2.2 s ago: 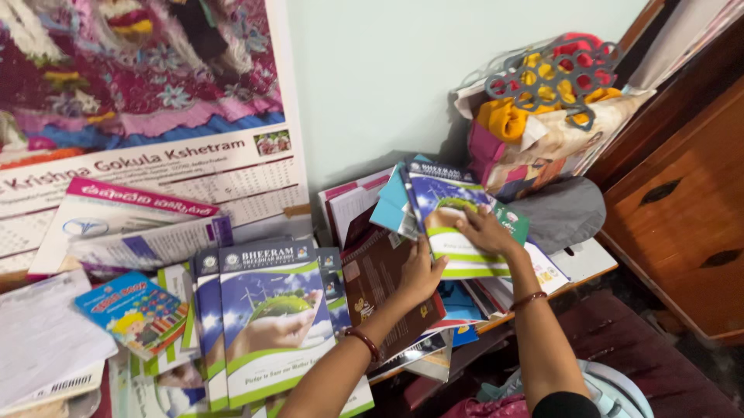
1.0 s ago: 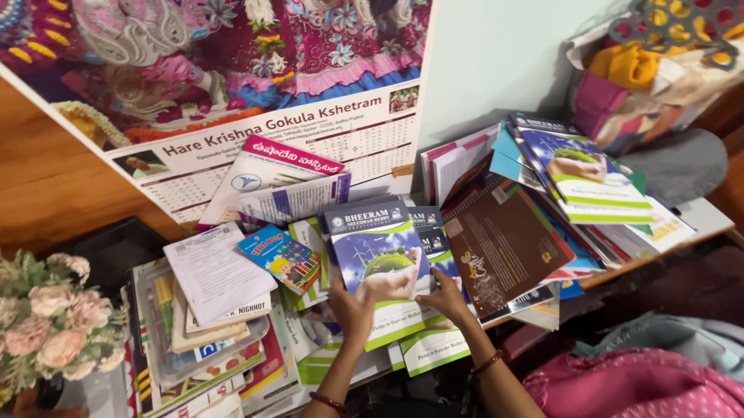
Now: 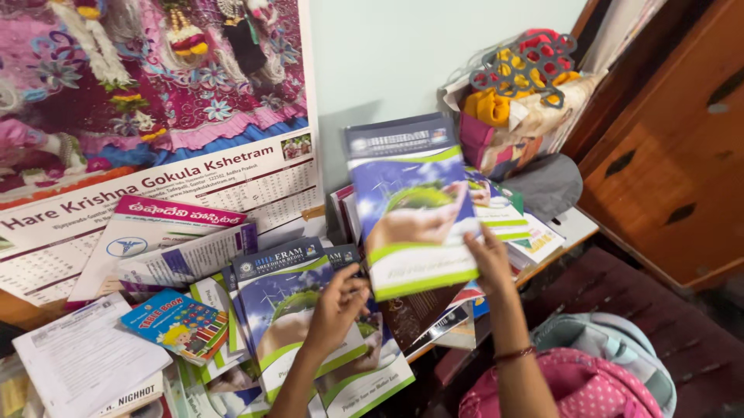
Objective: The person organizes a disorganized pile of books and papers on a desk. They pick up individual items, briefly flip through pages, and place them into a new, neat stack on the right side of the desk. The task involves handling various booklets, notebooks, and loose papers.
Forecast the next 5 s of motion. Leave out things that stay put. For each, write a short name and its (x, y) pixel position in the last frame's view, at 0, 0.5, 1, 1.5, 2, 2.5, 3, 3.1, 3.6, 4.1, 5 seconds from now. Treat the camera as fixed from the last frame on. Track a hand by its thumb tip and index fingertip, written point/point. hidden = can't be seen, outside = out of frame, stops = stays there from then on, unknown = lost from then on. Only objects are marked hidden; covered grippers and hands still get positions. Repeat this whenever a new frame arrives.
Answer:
blue and green Bheeram notebooks: (413, 209) (465, 196) (471, 199) (471, 199) (471, 199) hidden hidden hidden hidden hidden hidden
blue and green Bheeram notebooks: (296, 311) (300, 310) (296, 313) (308, 322) (385, 228) (461, 200) (464, 198) (464, 198) (464, 198) (464, 198) hidden
blue and green Bheeram notebooks: hidden hidden hidden hidden (282, 316) (282, 316) (284, 318) (281, 317) (324, 344) (329, 341) (432, 186)
left hand: (365, 293)/(358, 269) (291, 338)/(256, 327) (296, 352)/(251, 337) (279, 347)/(261, 336) (337, 292)/(328, 270) (308, 312)/(285, 296) (277, 346)/(235, 342) (273, 346)/(233, 345) (314, 370)/(290, 367) (305, 358)/(286, 359) (355, 316)/(342, 287)
right hand: (467, 236)/(469, 225) (498, 211)/(512, 209) (337, 330)/(350, 307) (340, 340)/(344, 326) (427, 264)/(428, 252) (490, 215)/(504, 211) (342, 336)/(347, 314) (329, 356)/(338, 330) (363, 369)/(376, 343) (359, 377)/(378, 358) (470, 217)/(468, 209)

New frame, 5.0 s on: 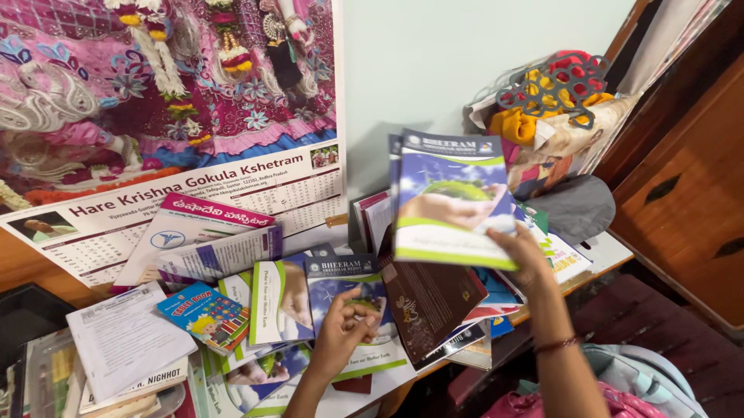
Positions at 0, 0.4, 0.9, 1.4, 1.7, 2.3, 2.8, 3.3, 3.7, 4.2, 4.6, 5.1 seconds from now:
blue and green Bheeram notebooks: (453, 200) (480, 210) (493, 201) (493, 201) (493, 201) hidden hidden hidden hidden hidden hidden hidden
blue and green Bheeram notebook: (355, 313) (350, 318) (350, 316) (352, 279) (412, 226) (496, 207) (501, 216) (501, 216) (501, 216) hidden hidden hidden
blue and green Bheeram notebook: (282, 300) (282, 300) (282, 300) (282, 300) (282, 300) (303, 295) (305, 302) (338, 316) (423, 216) (488, 209) (483, 211) (484, 216)
left hand: (371, 320)/(360, 291) (332, 331)/(311, 320) (332, 338)/(320, 329) (326, 323)/(321, 302) (349, 328)/(341, 302) (290, 337)/(260, 327) (280, 330)/(258, 337) (337, 398)/(329, 372) (306, 354)/(298, 346) (287, 353)/(276, 343) (288, 349)/(272, 333) (243, 357)/(242, 339)
right hand: (491, 233)/(489, 225) (513, 228)/(528, 216) (427, 268)/(439, 247) (396, 323)/(387, 316) (472, 267)/(476, 248) (533, 235)/(567, 242) (352, 346)/(358, 335) (361, 349)/(370, 318) (480, 247)/(493, 226) (527, 225)/(534, 222) (482, 231)/(496, 225) (337, 316)/(341, 292)

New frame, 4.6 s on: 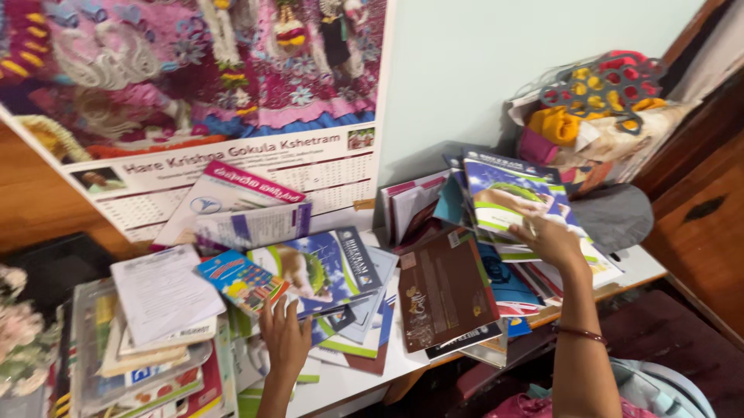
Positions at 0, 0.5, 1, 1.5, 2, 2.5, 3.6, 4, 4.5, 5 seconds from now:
blue and green Bheeram notebook: (517, 203) (520, 208) (520, 208) (537, 203) (536, 200) (538, 188) (529, 204) stops
blue and green Bheeram notebooks: (314, 273) (314, 273) (314, 273) (314, 273) (314, 273) (314, 273) (314, 273) (314, 273) (312, 270) (326, 257)
small blue table book: (243, 283) (243, 283) (243, 283) (243, 283) (243, 283) (243, 283) (243, 283) (243, 283) (251, 277) (270, 278)
left hand: (309, 318)/(295, 301) (265, 320)/(265, 303) (366, 270)/(361, 253) (548, 244)/(543, 213) (533, 199)/(516, 206) (504, 153)/(508, 169) (449, 259)/(451, 239) (312, 304)/(309, 280) (278, 315)/(279, 291) (292, 294)/(297, 280)
right hand: (515, 224)/(529, 219) (360, 291)/(366, 269) (489, 253)/(495, 242) (593, 288)/(600, 279) (594, 269)/(595, 260) (588, 254)/(585, 246) (571, 260)/(587, 251) (383, 317)/(375, 318) (368, 267)/(358, 282) (371, 256)/(368, 266)

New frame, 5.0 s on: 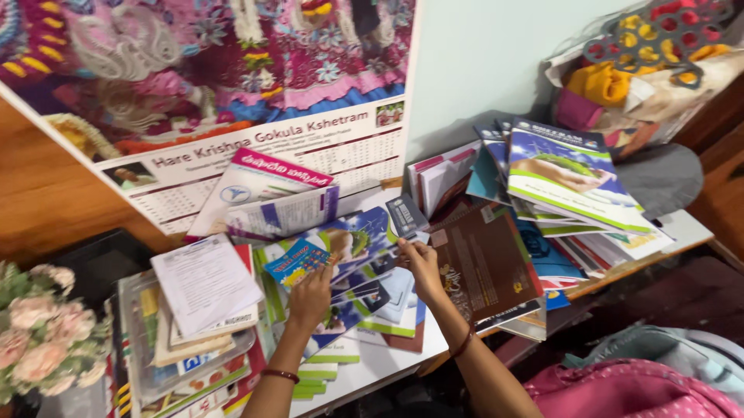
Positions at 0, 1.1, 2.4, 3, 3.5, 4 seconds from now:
blue and green Bheeram notebooks: (355, 242) (606, 174) (575, 164) (582, 167) stops
small blue table book: (300, 265) (514, 143) (535, 150) (544, 154) stops
pale blue graph book with notebooks: (395, 300) (395, 300) (395, 300) (395, 300) (400, 275) (398, 278)
left hand: (323, 280)/(327, 266) (560, 198)/(557, 177) (578, 206)/(568, 173) (383, 305)/(368, 283) (361, 324)/(347, 300) (359, 320)/(345, 298)
right hand: (402, 238)/(399, 248) (577, 254)/(561, 242) (658, 192)/(673, 188) (425, 311)/(426, 302) (409, 302)/(409, 309) (404, 302)/(415, 303)

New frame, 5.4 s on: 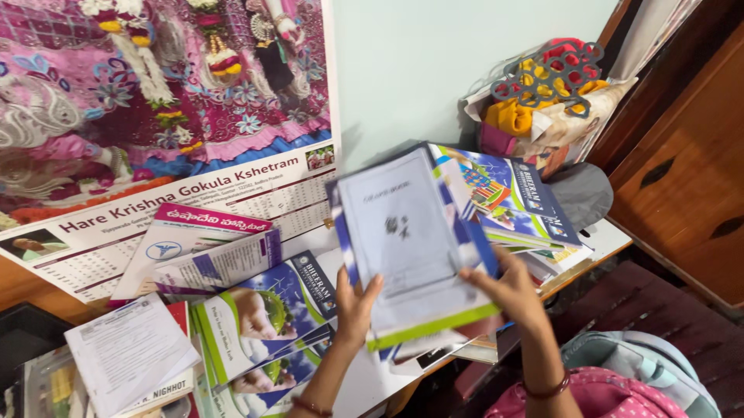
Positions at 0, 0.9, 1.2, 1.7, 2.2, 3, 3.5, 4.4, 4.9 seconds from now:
pale blue graph book with notebooks: (407, 244) (479, 187) (487, 184) stops
blue and green Bheeram notebooks: (265, 313) (265, 313) (265, 313) (278, 321) (271, 324) (327, 332) (333, 345) (329, 339) (340, 338)
left hand: (380, 277)/(365, 257) (463, 226)/(448, 194) (384, 289)/(363, 267) (284, 414)/(246, 407) outside/(247, 417) outside/(283, 402) (300, 401)/(259, 385) (292, 369)/(293, 367) (292, 368)/(294, 361)
right hand: (465, 275)/(468, 255) (521, 210)/(534, 201) (455, 230)/(468, 206) (328, 321)/(344, 320) (312, 326)/(320, 335) (372, 355)/(374, 359) (384, 370)/(383, 375) (402, 370)/(407, 365) (424, 360)/(399, 365)

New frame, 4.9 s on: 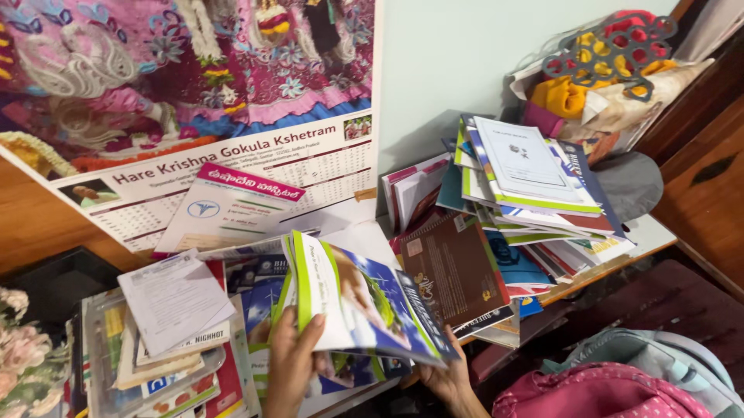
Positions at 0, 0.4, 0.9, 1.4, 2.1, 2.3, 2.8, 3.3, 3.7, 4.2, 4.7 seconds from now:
blue and green Bheeram notebooks: (366, 300) (419, 294) (553, 175) (556, 179) (546, 172) (543, 168) (571, 218) stops
blue and green Bheeram notebooks: hidden hidden (340, 306) (340, 306) (340, 306) (340, 307) (345, 328) (326, 306) (368, 296) (543, 161) (531, 167)
left hand: (322, 320)/(323, 314) (310, 312)/(314, 301) (370, 327)/(353, 302) (370, 397)/(361, 329) (374, 391)/(363, 333) (373, 390)/(364, 338) (371, 382)/(371, 366) (334, 343)/(340, 334) (341, 335)/(344, 323) (358, 344)/(333, 304) (358, 358)/(342, 317)
right hand: (445, 332)/(419, 333) (502, 320)/(482, 302) (583, 228)/(584, 213) (574, 216)/(564, 227) (585, 198)/(616, 202) (577, 198)/(611, 198) (468, 269)/(472, 257) (386, 317)/(401, 307) (430, 313)/(427, 310) (585, 200)/(584, 194) (555, 214)/(632, 212)

